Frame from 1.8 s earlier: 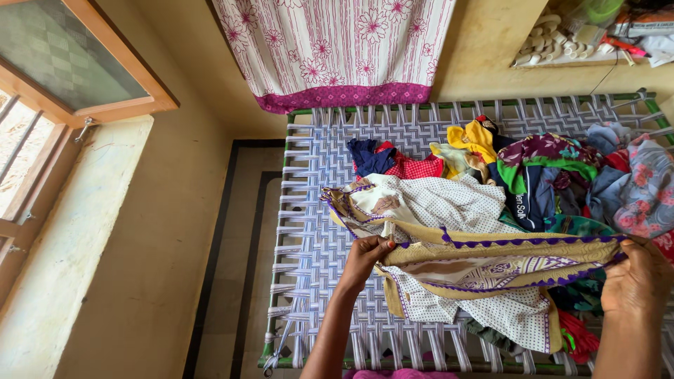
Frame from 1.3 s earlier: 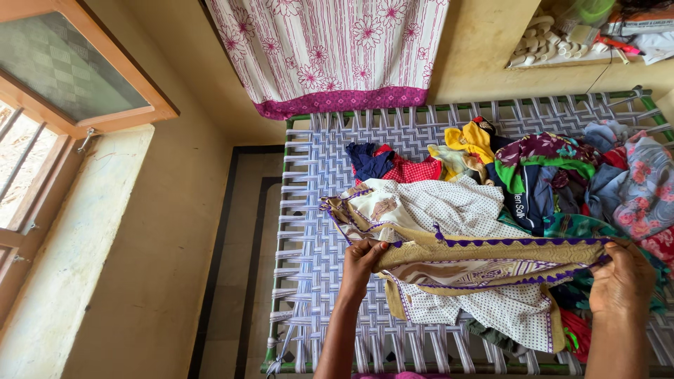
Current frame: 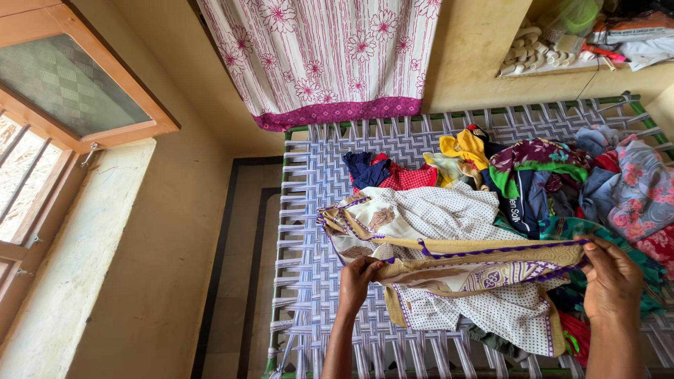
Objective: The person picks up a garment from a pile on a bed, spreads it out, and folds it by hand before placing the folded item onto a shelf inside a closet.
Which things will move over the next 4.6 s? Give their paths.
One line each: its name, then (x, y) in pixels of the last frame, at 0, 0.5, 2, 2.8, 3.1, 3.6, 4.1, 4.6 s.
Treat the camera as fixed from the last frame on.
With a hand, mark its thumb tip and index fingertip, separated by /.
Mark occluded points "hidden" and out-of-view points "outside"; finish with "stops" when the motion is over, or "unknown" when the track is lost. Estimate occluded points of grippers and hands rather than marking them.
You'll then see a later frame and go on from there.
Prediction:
white dotted cloth with tan and purple border: (455, 261) (453, 263) (445, 257) (451, 258) (449, 258) (449, 258) (451, 257) (472, 263)
left hand: (379, 262)/(380, 265) (379, 268)/(378, 268) (428, 288)/(426, 286) (418, 289)/(420, 283) (417, 284)/(418, 278) (389, 276)/(387, 273) (378, 268)/(377, 264) (315, 226)/(315, 220)
right hand: (590, 247)/(588, 244) (584, 247)/(578, 242) (585, 350)/(574, 336) (627, 348)/(620, 326) (635, 358)/(631, 346) (650, 366)/(633, 347) (670, 295)/outside (670, 285)/outside

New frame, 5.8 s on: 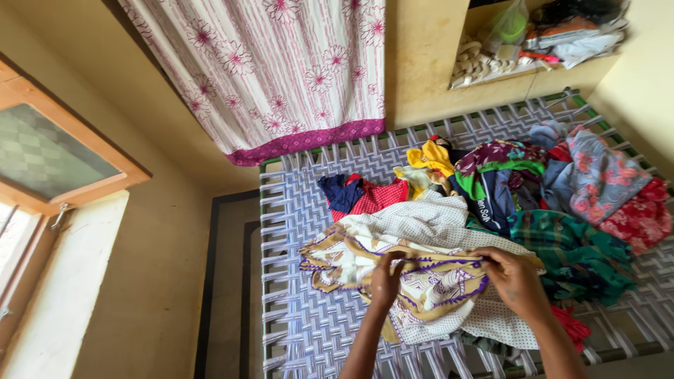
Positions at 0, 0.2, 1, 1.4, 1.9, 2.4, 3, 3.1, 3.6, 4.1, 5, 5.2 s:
white dotted cloth with tan and purple border: (427, 267) (428, 268) (438, 267) (440, 268) (449, 269) (432, 272) (423, 274) (424, 273) (434, 273) (442, 274) (446, 276) (449, 276)
left hand: (404, 262)/(403, 254) (408, 265)/(405, 252) (380, 269)/(382, 260) (386, 268)/(383, 262) (369, 274)/(367, 269) (397, 271)/(397, 265) (456, 272)/(455, 263) (452, 268)/(449, 259) (387, 254)/(386, 247) (404, 258)/(400, 248) (389, 276)/(387, 269) (383, 277)/(382, 269)
right hand: (483, 265)/(475, 254) (518, 255)/(507, 240) (553, 220)/(543, 204) (553, 216)/(545, 202) (588, 211)/(586, 196) (502, 256)/(497, 248) (467, 272)/(459, 258) (470, 268)/(462, 256) (516, 237)/(504, 216) (548, 244)/(540, 222) (565, 242)/(558, 222) (578, 240)/(570, 221)

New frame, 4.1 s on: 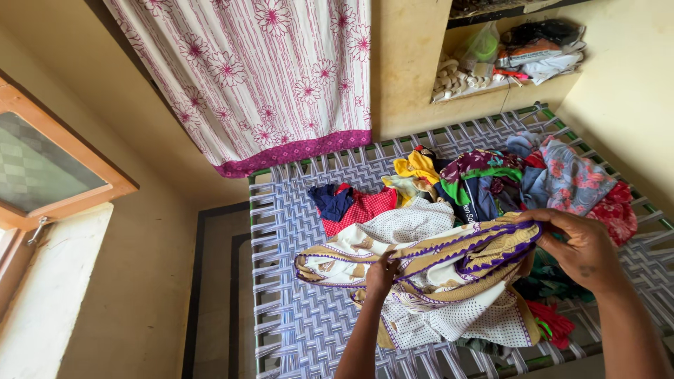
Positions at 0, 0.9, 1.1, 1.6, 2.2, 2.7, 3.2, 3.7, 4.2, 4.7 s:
left hand: (398, 261)/(393, 252) (385, 278)/(382, 272) (378, 280)/(377, 272) (355, 262)/(358, 258) (450, 262)/(448, 256) (425, 254)/(428, 247) (421, 273)/(413, 261) (401, 278)/(401, 279) (406, 278)/(398, 275) (405, 274)/(402, 267)
right hand: (535, 235)/(526, 215) (549, 232)/(542, 215) (561, 230)/(552, 213) (569, 232)/(568, 224) (459, 272)/(453, 261) (482, 258)/(471, 247) (501, 237)/(489, 220) (501, 223)/(492, 210) (498, 226)/(490, 211) (504, 221)/(495, 207)

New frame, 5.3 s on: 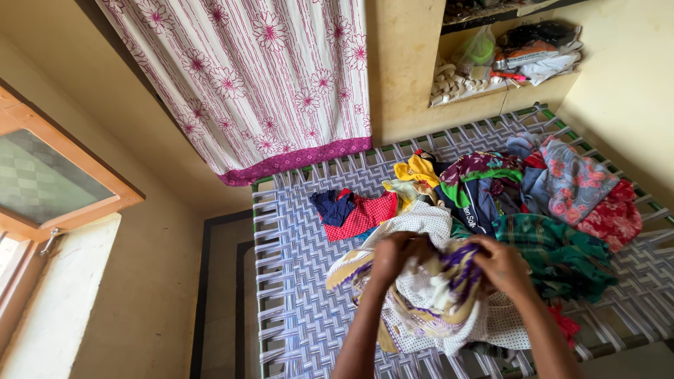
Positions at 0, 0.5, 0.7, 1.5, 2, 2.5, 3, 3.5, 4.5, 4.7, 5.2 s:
white dotted cloth with tan and purple border: (434, 282) (432, 287) (433, 284) (440, 271) (444, 269) (429, 285) (436, 287) (450, 271) (358, 245) (380, 264) (414, 256)
left hand: (417, 243)/(418, 236) (444, 253)/(442, 242) (428, 253)/(428, 238) (395, 275)/(392, 270) (373, 267)/(366, 261) (397, 244)/(394, 241) (425, 254)/(425, 246) (368, 275)/(367, 270) (317, 316)/(312, 302) (328, 315)/(331, 303) (353, 273)/(347, 270)
right hand: (477, 255)/(470, 239) (456, 259)/(444, 244) (456, 244)/(448, 231) (471, 196)/(460, 181) (508, 194)/(501, 179) (452, 253)/(442, 240) (439, 256)/(433, 244) (521, 209)/(518, 194) (313, 138)/(313, 138) (336, 191)/(334, 190) (355, 241)/(352, 237)

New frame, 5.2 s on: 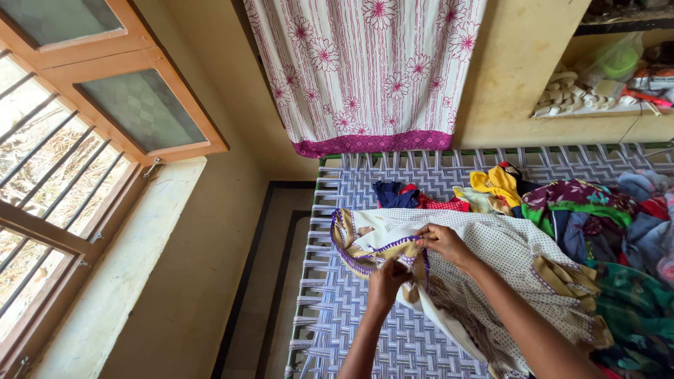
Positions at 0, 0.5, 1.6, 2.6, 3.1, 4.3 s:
white dotted cloth with tan and purple border: (479, 276) (495, 283) (466, 275) (480, 269) (487, 268) (487, 273)
left hand: (408, 273)/(402, 269) (431, 266)/(417, 251) (410, 293)/(408, 291) (406, 286)/(402, 284) (428, 285)/(417, 274) (407, 282)/(406, 273)
right hand: (418, 242)/(415, 237) (431, 258)/(426, 254) (488, 231)/(485, 220) (501, 209)/(499, 198) (504, 212)/(501, 200) (504, 220)/(501, 207)

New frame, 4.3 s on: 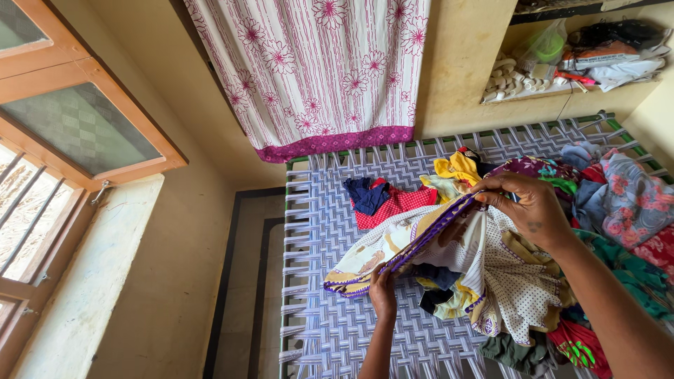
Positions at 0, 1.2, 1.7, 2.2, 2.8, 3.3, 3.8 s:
white dotted cloth with tan and purple border: (469, 255) (470, 254) (484, 251) (480, 262) (484, 279) (479, 258) (481, 251)
left hand: (392, 275)/(390, 266) (395, 273)/(393, 268) (371, 258)/(366, 247) (397, 242)/(399, 235) (447, 230)/(439, 220) (419, 260)/(409, 251) (423, 253)/(419, 249)
right hand: (481, 201)/(477, 189) (489, 202)/(486, 188) (542, 190)/(537, 180) (543, 212)/(540, 204) (460, 229)/(454, 216) (464, 173)/(462, 167) (473, 146)/(472, 135)

